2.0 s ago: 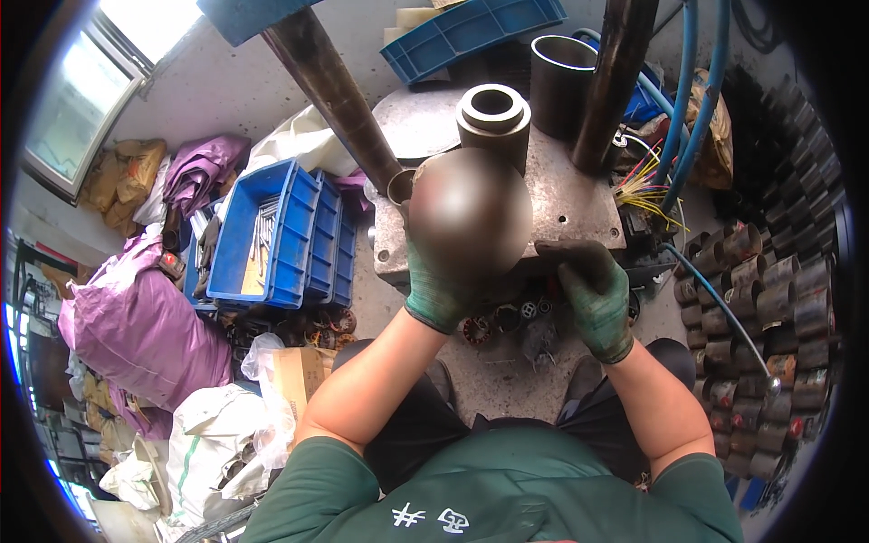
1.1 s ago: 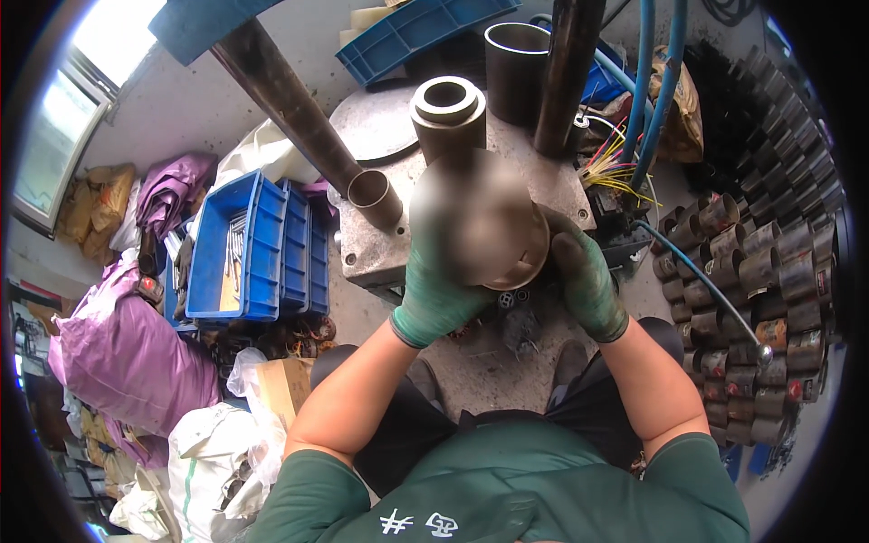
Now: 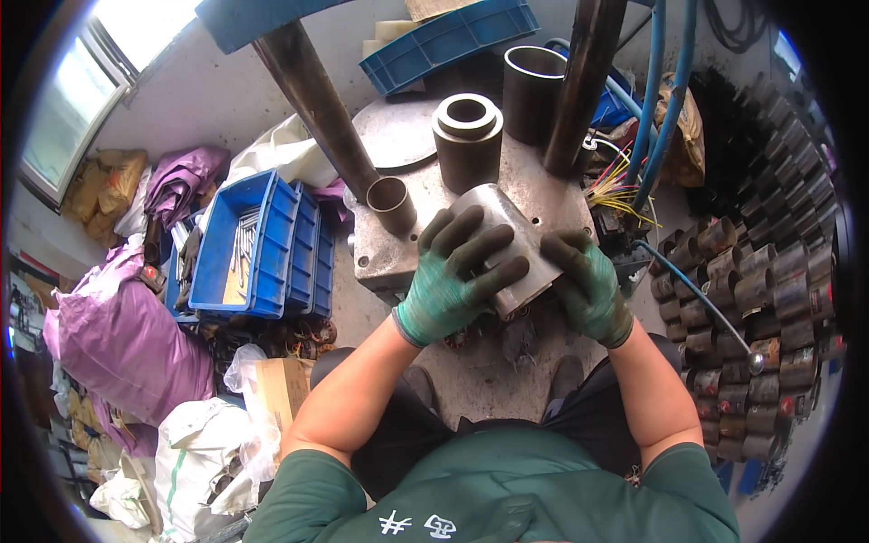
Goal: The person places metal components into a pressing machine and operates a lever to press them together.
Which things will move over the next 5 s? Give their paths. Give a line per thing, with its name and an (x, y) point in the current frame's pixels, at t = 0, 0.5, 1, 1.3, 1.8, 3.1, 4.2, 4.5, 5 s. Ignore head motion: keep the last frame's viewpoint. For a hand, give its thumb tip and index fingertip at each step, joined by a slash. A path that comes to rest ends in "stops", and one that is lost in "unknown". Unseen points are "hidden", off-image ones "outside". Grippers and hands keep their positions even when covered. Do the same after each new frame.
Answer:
thin steel motor casing: (505, 251) (525, 263) (722, 335) hidden (795, 427) hidden hidden hidden hidden
wide thick-walled steel sleeve: (468, 153) (468, 153) (468, 153) (468, 153) (468, 153) (473, 155) (548, 204) (551, 210) (537, 210)
narrow thick-walled steel sleeve: (467, 114) (467, 114) (467, 114) (467, 114) (467, 114) (472, 112) (492, 195) (486, 214) (401, 245)
left hand: (505, 286)/(524, 267) (464, 260)/(465, 228) (499, 250)/(501, 249) (506, 270)/(500, 263) (463, 250)/(459, 242) (435, 212)/(421, 203) (495, 206)/(472, 169) (489, 217)/(468, 187) (353, 238)/(353, 218)
right hand: (560, 278)/(544, 241) (567, 268)/(556, 242) (737, 339)/(735, 321) unknown

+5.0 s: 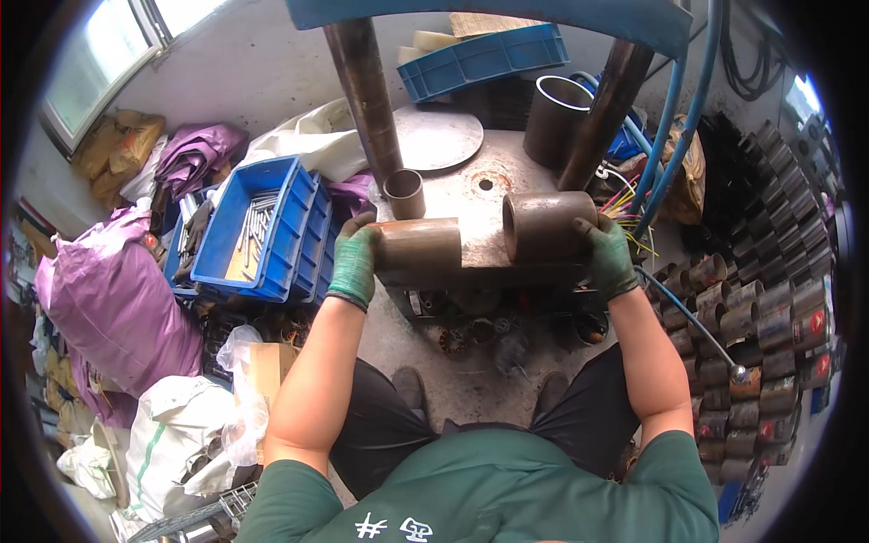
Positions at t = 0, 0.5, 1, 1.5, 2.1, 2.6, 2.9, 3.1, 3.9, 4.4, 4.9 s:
wide thick-walled steel sleeve: (549, 227) (496, 160) stops
narrow thick-walled steel sleeve: (418, 244) (434, 246) (495, 239) (522, 232) (569, 211) stops
copper-wound stator with wires: hidden hidden (442, 231) (457, 235) (465, 245) (506, 294) (507, 281) (522, 282) (526, 295) (554, 255) (549, 257)
left hand: (375, 231)/(376, 213) (393, 230)/(389, 214) (439, 226)/(445, 202) (447, 222)/(448, 201) (438, 224)/(449, 197) (502, 314)/(525, 275) (477, 239)/(471, 209) (502, 256)/(497, 224) (513, 266)/(513, 243) (526, 285)/(516, 269) (533, 283)/(533, 283)
right hand: (571, 222)/(565, 216) (522, 184)/(522, 155) (522, 242)/(509, 234) (550, 231)/(538, 227) (571, 225)/(582, 197) (521, 279)/(502, 297) (524, 285)/(512, 276) (529, 293)/(529, 271) (551, 272)/(523, 291) (560, 267)/(543, 257) (553, 268)/(546, 253)

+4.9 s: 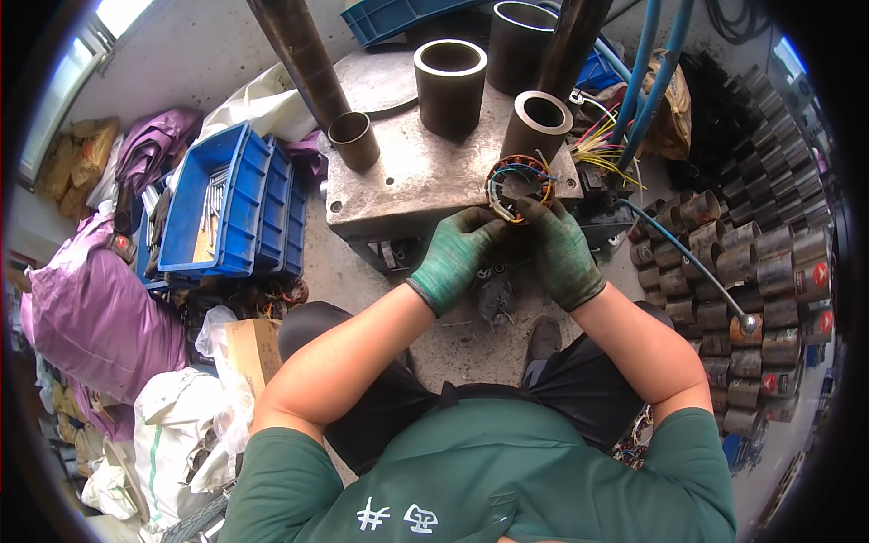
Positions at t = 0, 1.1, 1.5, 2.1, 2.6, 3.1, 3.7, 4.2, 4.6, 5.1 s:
copper-wound stator with wires: (520, 190) (499, 208) (443, 178) stops
white zip tie: hidden hidden hidden hidden hidden (622, 135) (570, 179) (526, 189) (527, 203) (492, 240)
left hand: (504, 221)/(505, 222) (494, 244)/(498, 208) (443, 212)/(446, 189) (441, 213)/(436, 188) (445, 215)/(438, 187) (448, 208)/(441, 177) (497, 218)/(494, 173) (518, 242)/(526, 246) (519, 255)/(527, 258) (431, 212)/(432, 187)
right hand: (525, 203)/(516, 186) (521, 193)/(493, 204) (606, 145)/(602, 150) (586, 146)/(586, 135) (585, 144)/(590, 138) (629, 127)/(634, 121) (630, 159)/(638, 139) (594, 174)/(592, 143) (518, 214)/(507, 218) (486, 228)/(477, 241)

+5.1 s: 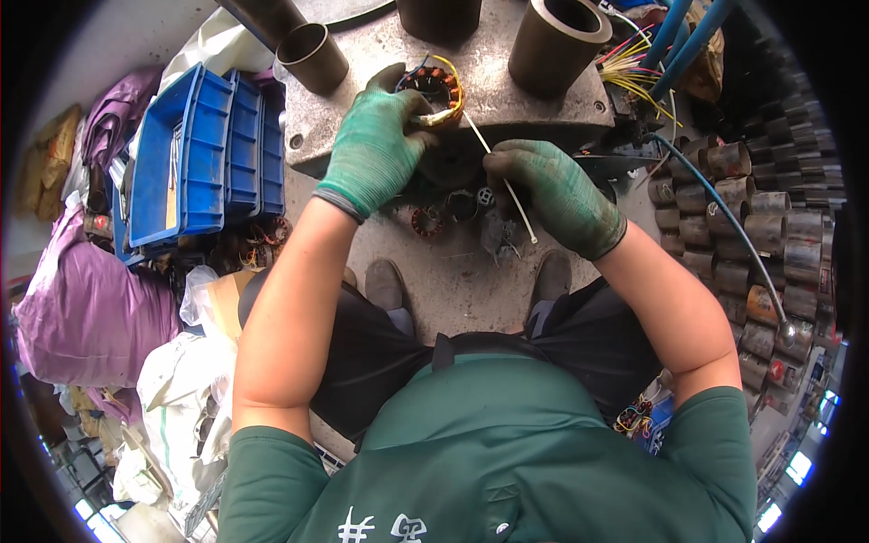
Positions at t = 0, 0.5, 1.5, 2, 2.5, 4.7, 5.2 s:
white zip tie: (500, 176) (485, 186) (467, 159) (469, 147) (453, 121) (458, 114) (461, 116)
left hand: (420, 136)/(419, 106) (418, 141)/(418, 115) (430, 107)/(429, 98) (428, 94)/(425, 85) (444, 108)/(445, 92) (446, 113)/(445, 98) (448, 115)/(447, 101)
right hand: (492, 161)/(480, 176) (475, 175)/(462, 188) (457, 132)/(445, 151) (477, 148)/(456, 136) (467, 123)/(447, 128) stops

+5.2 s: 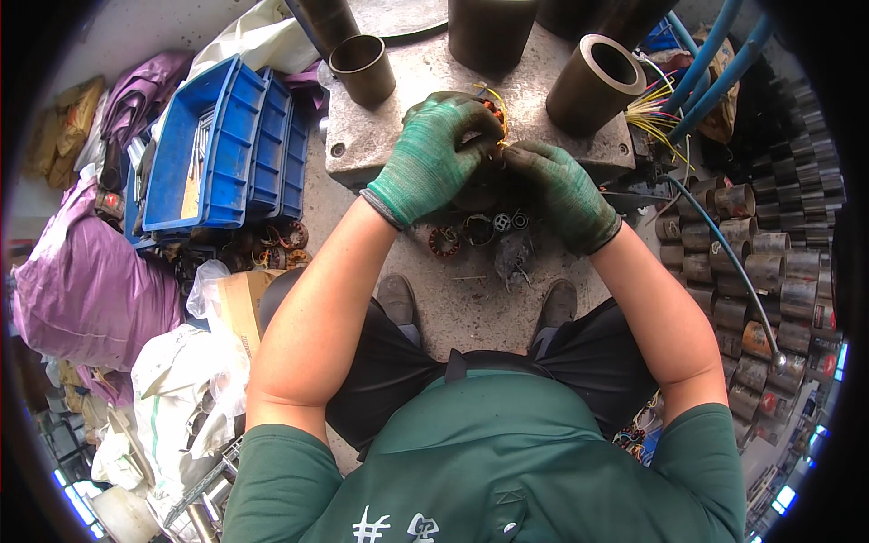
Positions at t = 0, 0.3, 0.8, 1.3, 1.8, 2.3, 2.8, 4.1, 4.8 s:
white zip tie: (501, 147) (503, 147) (502, 146) (494, 152) (502, 146) (508, 144) (510, 160) (536, 154) (542, 162)
left hand: (489, 144)/(490, 130) (487, 149)/(494, 134) (480, 146)/(498, 127) (478, 151)/(496, 129) (472, 146)/(470, 135) (485, 139)/(476, 129) (496, 141)/(485, 129) (476, 144)/(480, 113) (466, 154)/(478, 125)
right hand: (510, 151)/(486, 154) (508, 154)/(485, 155) (503, 151)/(481, 151) (513, 135)/(502, 161) (518, 150)/(520, 172) (551, 126)/(556, 159) (530, 162)/(522, 177) (603, 205)/(595, 198) (606, 227)/(612, 234)

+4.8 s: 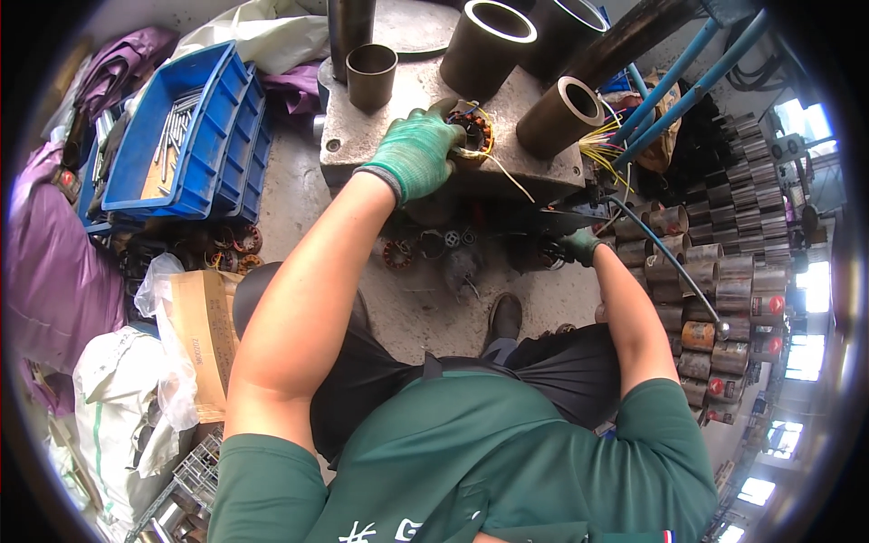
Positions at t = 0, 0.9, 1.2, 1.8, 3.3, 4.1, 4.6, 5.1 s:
copper-wound stator with wires: (467, 136) (461, 138) (460, 144) (480, 201) (558, 272) (592, 432) hidden hidden
white zip tie: (509, 176) (519, 147) (526, 129) (543, 209) hidden hidden hidden hidden
black scissors: hidden (547, 254) (515, 235) (509, 251) hidden hidden hidden hidden
left hand: (444, 164)/(456, 141) (459, 171)/(457, 144) (466, 176)/(464, 150) (478, 229)/(483, 205) (517, 268)/(553, 257) (423, 249)/(425, 237) (389, 257)/(392, 241) (351, 158)/(359, 141)
right hand: (548, 244)/(553, 251) (522, 263)/(521, 266) (497, 278)/(506, 235) (502, 262)/(494, 250) (570, 280)/(568, 260) (601, 430)/(603, 423) (580, 413)/(581, 416) (615, 348)/(614, 350)

